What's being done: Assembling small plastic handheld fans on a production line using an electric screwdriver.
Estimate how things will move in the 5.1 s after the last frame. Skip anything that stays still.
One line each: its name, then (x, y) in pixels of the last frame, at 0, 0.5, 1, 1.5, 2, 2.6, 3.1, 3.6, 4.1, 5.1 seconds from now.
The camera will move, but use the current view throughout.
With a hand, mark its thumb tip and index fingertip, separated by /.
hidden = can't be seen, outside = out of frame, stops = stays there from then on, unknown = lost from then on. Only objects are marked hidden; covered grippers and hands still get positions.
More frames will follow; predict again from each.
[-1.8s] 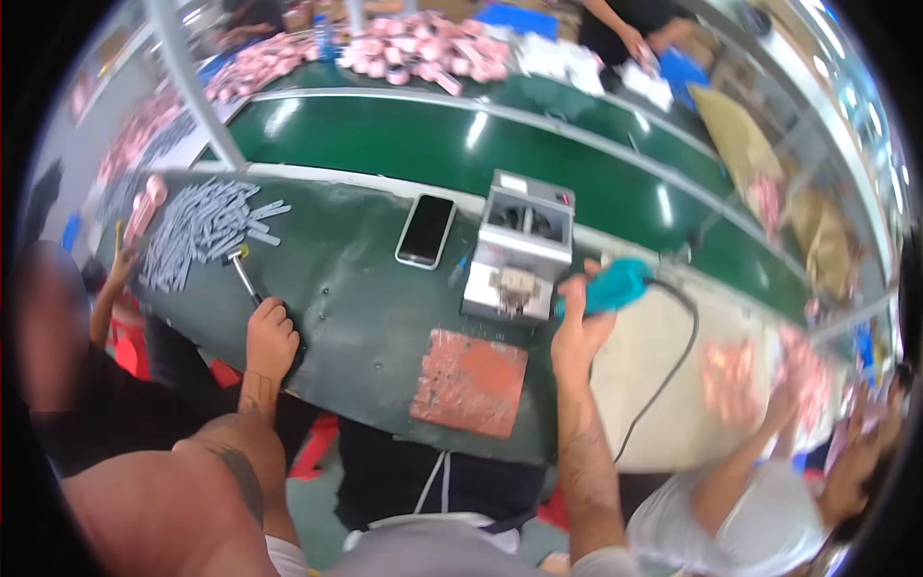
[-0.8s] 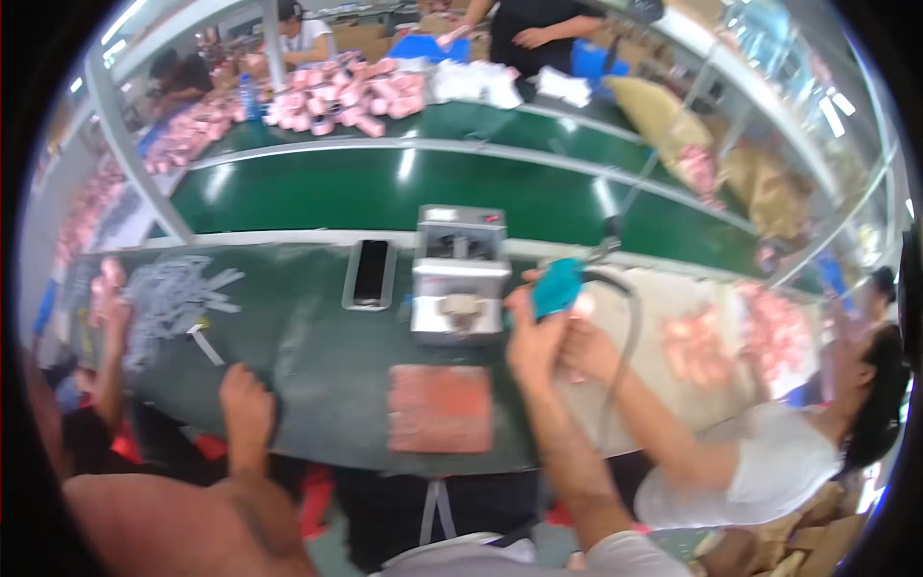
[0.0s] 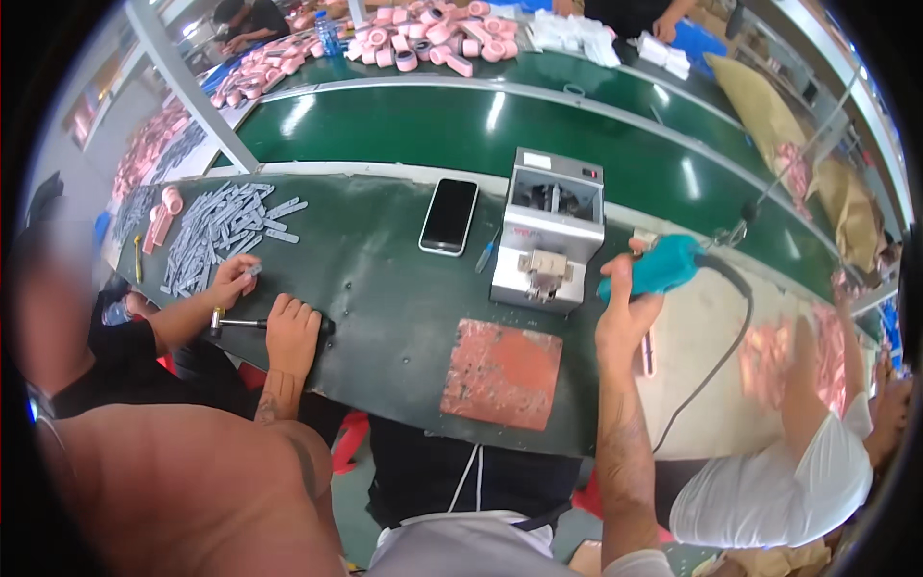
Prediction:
teal electric screwdriver: (658, 267) (653, 311) (703, 425) (699, 412) (655, 353) (653, 349) (674, 351) (643, 330) (656, 298) (632, 241)
pink handheld fan: (646, 346) (646, 346) (638, 323) (574, 375) (560, 380) (559, 385) (575, 378) (541, 360) (537, 340) (556, 369)
left hand: (150, 465)/(107, 406) (215, 277)/(323, 240) (652, 345)/(617, 313) (558, 387)/(561, 362) (556, 388)/(550, 372) (554, 394)/(542, 378) (567, 383)/(571, 356) (535, 351)/(547, 341) (533, 347)/(529, 322) (551, 385)/(552, 348)
right hand: (621, 260)/(629, 244) (623, 309)/(635, 290) (670, 415)/(679, 400) (704, 437)/(647, 374) (645, 372)/(610, 312) (637, 366)/(603, 316) (633, 357)/(608, 315) (614, 333)/(602, 327) (630, 298)/(605, 323) (599, 229)/(586, 225)

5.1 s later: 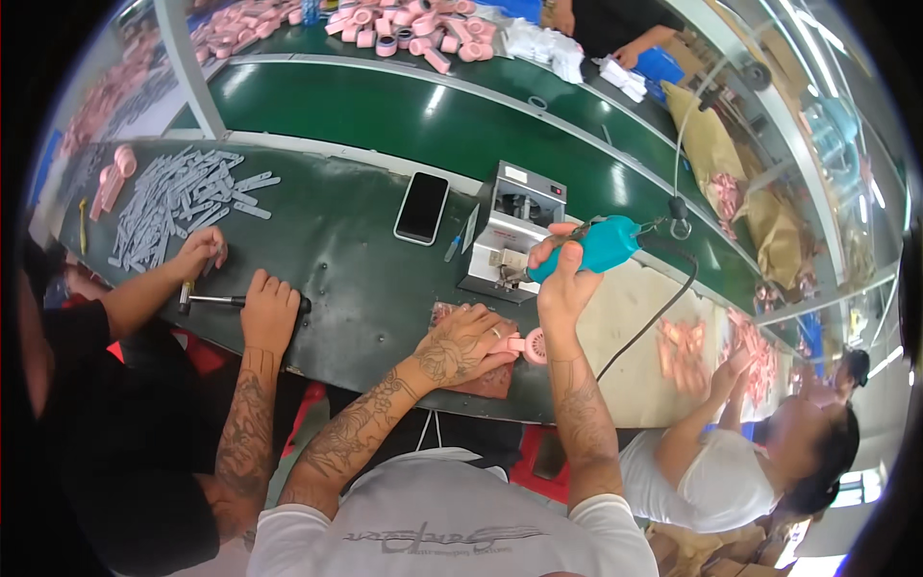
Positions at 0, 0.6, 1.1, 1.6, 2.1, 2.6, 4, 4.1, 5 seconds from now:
teal electric screwdriver: (593, 248) (599, 289) (597, 312) (586, 305) (576, 255) (599, 324) (614, 399) (615, 398) (607, 430)
pink handheld fan: (516, 345) (516, 344) (516, 342) (515, 341) (511, 347) (512, 338) (323, 234) (320, 228) (247, 258)
left hand: (511, 359)/(511, 327) (513, 358)/(513, 326) (511, 360)/(513, 328) (512, 358)/(509, 332) (507, 348)/(513, 326) (502, 343)/(513, 324) (329, 249)/(335, 227) (324, 241)/(327, 220) (601, 316)/(585, 302)
right hand: (570, 237)/(555, 229) (580, 282)/(560, 268) (577, 312)/(560, 292) (557, 304)/(549, 297) (549, 251)/(541, 243) (579, 330)/(562, 298) (619, 413)/(587, 377) (618, 410)/(586, 377) (590, 439)/(572, 409)

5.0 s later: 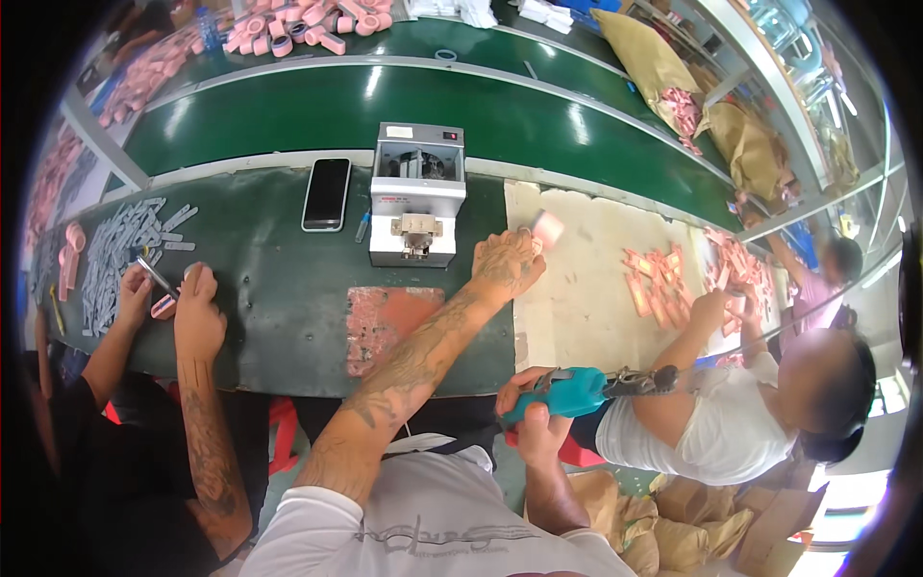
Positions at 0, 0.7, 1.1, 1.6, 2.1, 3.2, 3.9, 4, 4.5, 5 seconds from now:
teal electric screwdriver: (560, 394) (513, 291) (504, 288) (504, 291) (506, 285) (470, 197) (506, 260) (496, 262) (491, 231) (477, 210)
pink handheld fan: (535, 239) (440, 329) (438, 329) (438, 332) (441, 328) (436, 315) (438, 316) (436, 316) (438, 311) (434, 320)
left hand: (545, 261)/(526, 250) (434, 335)/(424, 310) (440, 336)/(426, 319) (439, 339)/(426, 323) (440, 333)/(432, 313) (441, 332)/(437, 297) (439, 332)/(435, 296) (440, 333)/(435, 299) (438, 331)/(435, 300) (427, 326)/(434, 302)
right hand: (535, 409)/(517, 375) (496, 306)/(471, 266) (480, 301)/(465, 260) (473, 304)/(461, 267) (481, 302)/(463, 266) (428, 199)/(433, 195) (467, 267)/(463, 249) (464, 268)/(461, 258) (453, 238)/(450, 231) (444, 211)/(442, 212)

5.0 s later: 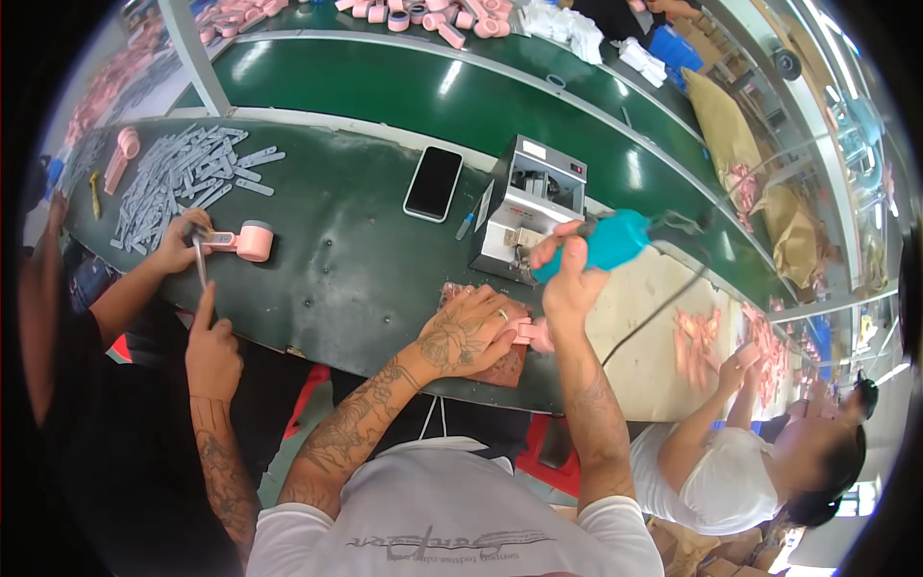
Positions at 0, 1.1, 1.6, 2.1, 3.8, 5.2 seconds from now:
teal electric screwdriver: (600, 244) (607, 316) (672, 269) (629, 269) (636, 280) (628, 305)
pink handheld fan: (525, 332) (517, 324) (356, 222) (218, 242) stops
left hand: (511, 335)/(521, 314) (512, 332)/(519, 315) (334, 237)/(343, 220) (374, 237)/(367, 224) (376, 276)/(366, 273) (393, 146)/(388, 137)
right hand: (575, 237)/(562, 235) (588, 313)/(569, 308) (664, 245)/(653, 236) (609, 255)/(596, 251) (586, 252)/(596, 233) outside

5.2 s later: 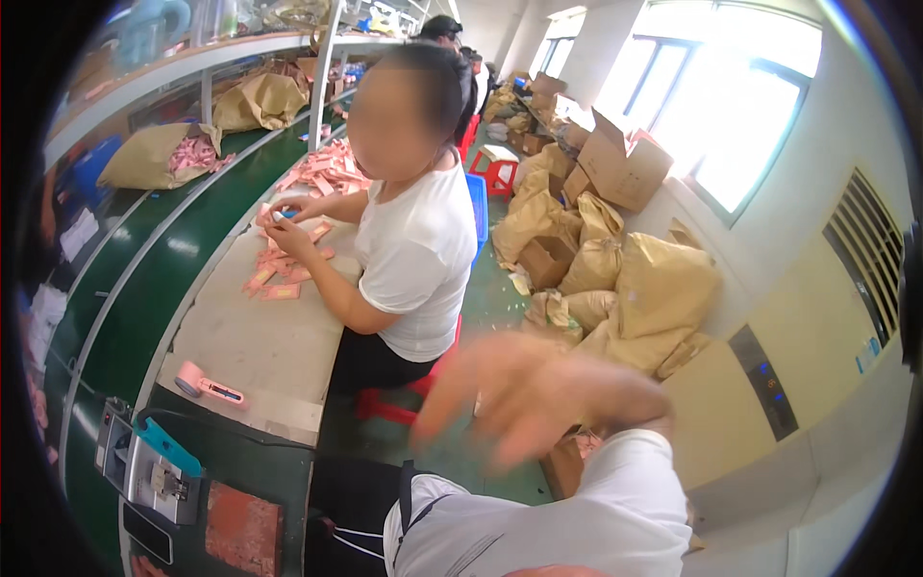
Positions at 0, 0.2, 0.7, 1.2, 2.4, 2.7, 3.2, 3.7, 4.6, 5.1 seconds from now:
teal electric screwdriver: (170, 449) (170, 449) (170, 449) (171, 426) (166, 476) (122, 458) (119, 478) (141, 484) (129, 477) (126, 480)
pink handheld fan: (208, 385) (208, 385) (208, 385) (208, 385) (237, 497) (232, 489) (231, 492) (231, 489) (230, 491) (233, 498)
left hand: (137, 551)/(133, 552) (140, 546)/(133, 542) (148, 545)/(138, 541) (139, 554)/(136, 556) (242, 507)/(231, 500) (236, 501)/(224, 496) (243, 500)/(222, 491) stops
right hand: (524, 426)/(477, 412) (380, 540)/(404, 538) (311, 572)/(279, 565) (193, 439)/(182, 407) (209, 418)/(197, 447) (130, 430)/(141, 441) (133, 466)/(142, 466) (166, 464)/(171, 459) (143, 458)/(150, 454) (139, 460)/(148, 465)

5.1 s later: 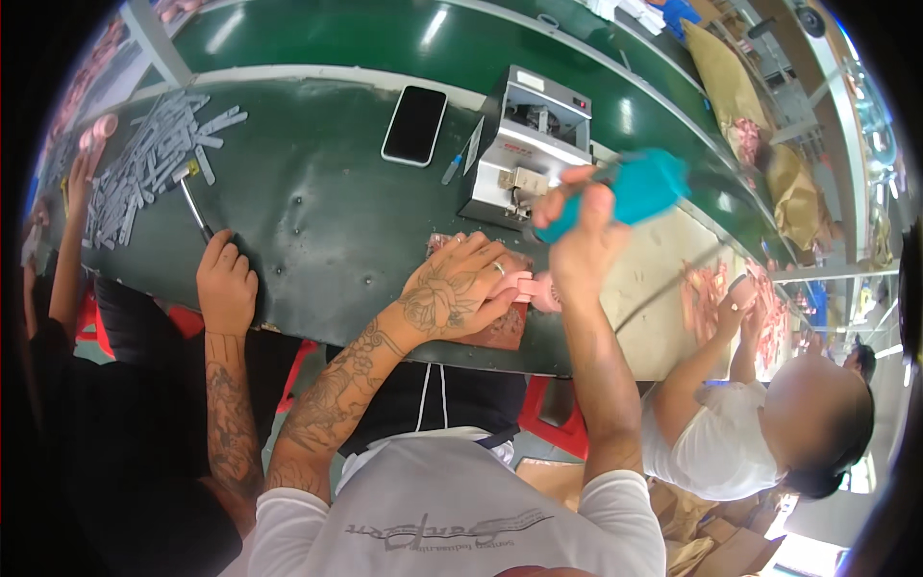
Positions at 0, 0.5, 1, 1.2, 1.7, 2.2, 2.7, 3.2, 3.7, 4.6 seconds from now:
teal electric screwdriver: (623, 193) (640, 274) (636, 277) (627, 276) (687, 271) (639, 217) (635, 230) (633, 226) (632, 228) (634, 234)
pink handheld fan: (524, 287) (532, 283) (535, 274) (526, 276) (312, 160) (173, 223) stops
left hand: (512, 295)/(519, 265) (513, 295)/(522, 272) (517, 292)/(523, 267) (516, 294)/(522, 271) (313, 187)/(306, 166) (375, 116)/(366, 107) (379, 132)/(373, 124) (377, 136)/(372, 132) stops
right hand: (598, 183)/(570, 179) (622, 289)/(585, 246) (620, 296)/(585, 267) (605, 291)/(574, 264) (698, 273)/(668, 227) (626, 205)/(613, 193) (621, 218)/(613, 202) (621, 218)/(608, 202) (619, 221)/(606, 200) (622, 227)/(599, 213)

